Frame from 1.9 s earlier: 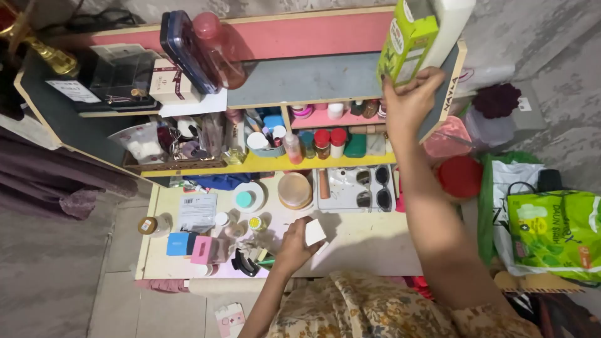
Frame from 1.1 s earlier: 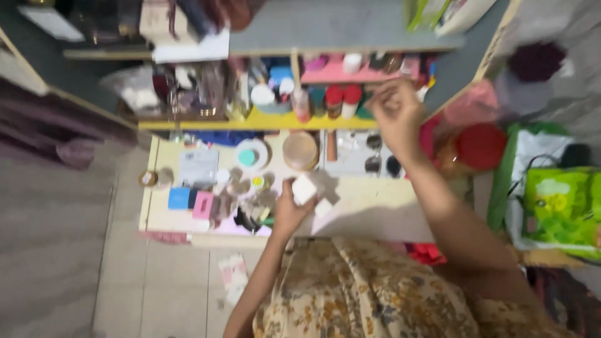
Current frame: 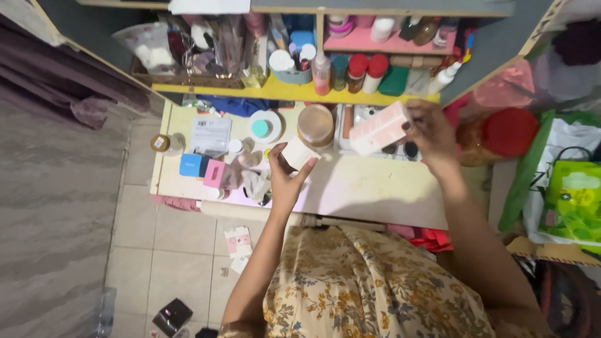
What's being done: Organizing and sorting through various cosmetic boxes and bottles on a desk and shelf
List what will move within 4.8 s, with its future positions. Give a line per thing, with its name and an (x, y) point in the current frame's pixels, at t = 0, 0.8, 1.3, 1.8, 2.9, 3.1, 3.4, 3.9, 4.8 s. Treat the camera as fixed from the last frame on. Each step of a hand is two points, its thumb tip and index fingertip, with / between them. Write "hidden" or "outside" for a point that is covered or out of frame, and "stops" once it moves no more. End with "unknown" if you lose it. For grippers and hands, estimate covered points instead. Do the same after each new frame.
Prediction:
small white box: (300, 153) (332, 83) (360, 6) outside outside outside outside outside outside
tall white and peach box: (380, 129) outside outside outside outside outside outside outside outside
left hand: (315, 162)/(285, 144) (345, 99)/(315, 70) (371, 26)/outside outside outside outside outside outside (248, 121)/(219, 102)
right hand: (404, 121)/(412, 101) outside outside outside outside outside outside outside (393, 121)/(387, 109)

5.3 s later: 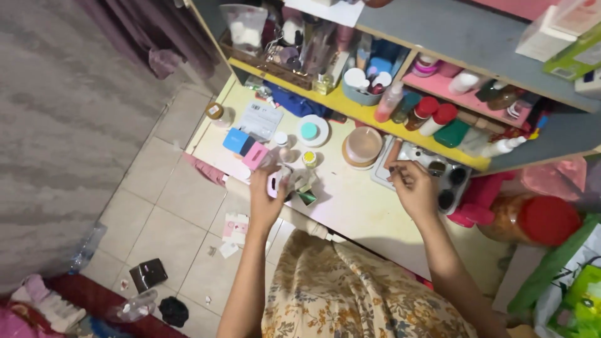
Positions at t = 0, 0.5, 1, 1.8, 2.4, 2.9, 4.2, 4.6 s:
open mint green and white box: (306, 196) (308, 196) (365, 177) (532, 2) outside outside hidden hidden
left hand: (286, 179)/(281, 167) (312, 205)/(309, 180) (351, 188)/(367, 117) (529, 30)/outside (535, 27)/outside (517, 26)/outside (260, 174)/(259, 163) (253, 168)/(240, 154)
right hand: (395, 172)/(391, 164) (383, 173)/(380, 166) (366, 208)/(369, 184) (492, 69)/(534, 49) (509, 95)/(524, 82) (510, 102)/(516, 94) (349, 159)/(347, 150) (357, 171)/(359, 164)

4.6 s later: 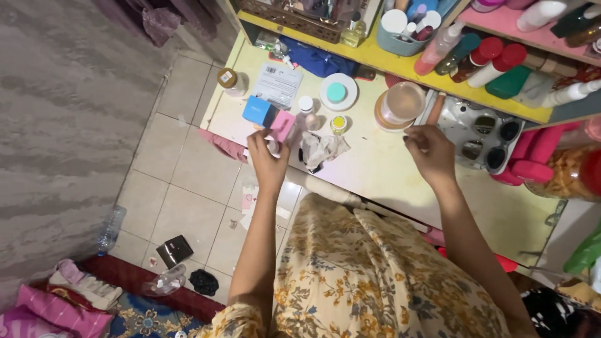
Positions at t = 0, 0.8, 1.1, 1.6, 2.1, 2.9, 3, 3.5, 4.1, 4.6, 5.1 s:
pink and clear package: (284, 127) (346, 69) outside outside outside outside outside outside outside stops
left hand: (287, 145)/(271, 131) (352, 66)/(309, 27) outside outside outside outside outside outside outside (266, 88)/(259, 78) (278, 133)/(230, 109)
right hand: (407, 139)/(409, 131) (438, 140)/(442, 131) (478, 145)/(479, 136) (498, 142)/(500, 133) (496, 144)/(495, 135) (572, 83)/(566, 78) (593, 73)/(588, 63) outside outside (474, 85)/(467, 71) (399, 120)/(401, 107)

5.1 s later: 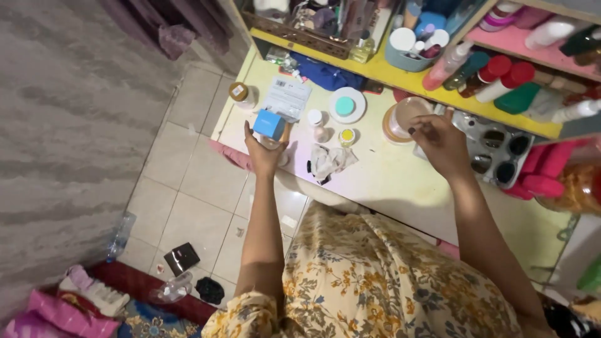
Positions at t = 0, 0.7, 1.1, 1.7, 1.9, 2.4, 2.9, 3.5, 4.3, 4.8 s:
blue and orange box: (270, 126) (262, 120) (259, 97) (434, 111) (416, 136) (385, 165) stops
small yellow bottle with white rim cap: (347, 137) (347, 137) (347, 137) (347, 137) (347, 137) (347, 137) (346, 129) (396, 98) outside outside
left hand: (288, 143)/(242, 119) (278, 134)/(246, 114) (285, 110)/(238, 88) (444, 144)/(441, 74) (424, 161)/(421, 109) (370, 179)/(380, 147) (344, 143)/(349, 122) (398, 110)/(394, 80) outside outside
right hand: (408, 133)/(410, 120) (456, 141)/(458, 134) (455, 146)/(457, 135) (434, 155)/(460, 112) (423, 169)/(443, 129) (393, 176)/(398, 158) (414, 170)/(416, 156) (433, 162)/(431, 149) (452, 162)/(448, 153) (449, 157)/(444, 149)

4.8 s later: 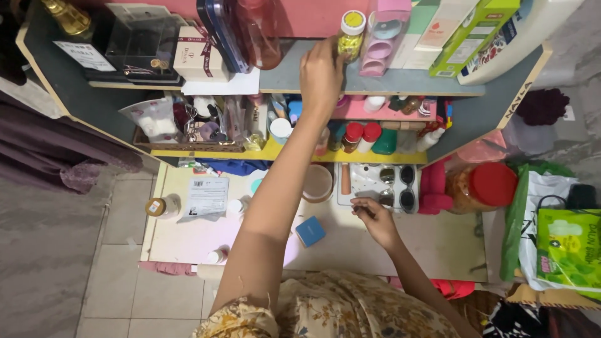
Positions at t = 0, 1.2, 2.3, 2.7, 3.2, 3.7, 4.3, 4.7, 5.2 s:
pale pink roll-on bottle: hidden (241, 220) (278, 212) (281, 199) (288, 203) (287, 202) (315, 195) (327, 193) (328, 192)
clear jar with brown lid: (162, 207) (162, 207) (162, 207) (162, 207) (160, 205) (165, 213) (258, 127) (302, 65) (302, 53)
left hand: (343, 56)/(336, 39) (252, 224)/(240, 214) (280, 210)/(278, 199) (285, 198)/(275, 183) (162, 208)/(146, 197) (173, 210)/(151, 209) (266, 141)/(222, 117) (301, 77)/(295, 50) (303, 78)/(283, 53)
right hand: (358, 209)/(352, 203) (317, 206)/(312, 198) (295, 226)/(295, 198) (294, 218)/(298, 190) (291, 219)/(299, 196) (293, 217)/(300, 195) (315, 213)/(324, 191) (327, 209)/(335, 191) (327, 207)/(335, 190)

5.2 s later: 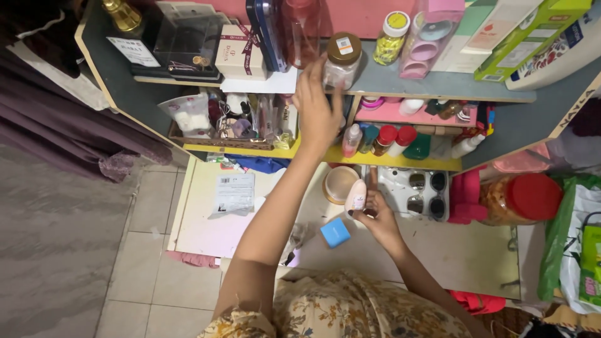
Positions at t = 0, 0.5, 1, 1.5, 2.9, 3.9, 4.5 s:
pale pink roll-on bottle: (356, 197) (359, 198) (358, 199) (363, 193) (343, 42) (337, 42) (336, 34)
clear jar with brown lid: (342, 59) (351, 42) (364, 36) stops
left hand: (341, 83)/(322, 58) (341, 69)/(330, 41) (361, 60)/(345, 36) (360, 68)/(334, 43) (334, 51)/(344, 15) (338, 67)/(330, 64) (340, 62)/(328, 57)
right hand: (352, 212)/(362, 195) (357, 214)/(364, 198) (355, 214)/(363, 196) (359, 209)/(368, 190) (362, 178)/(361, 172) (362, 182)/(360, 176) (364, 185)/(360, 179)

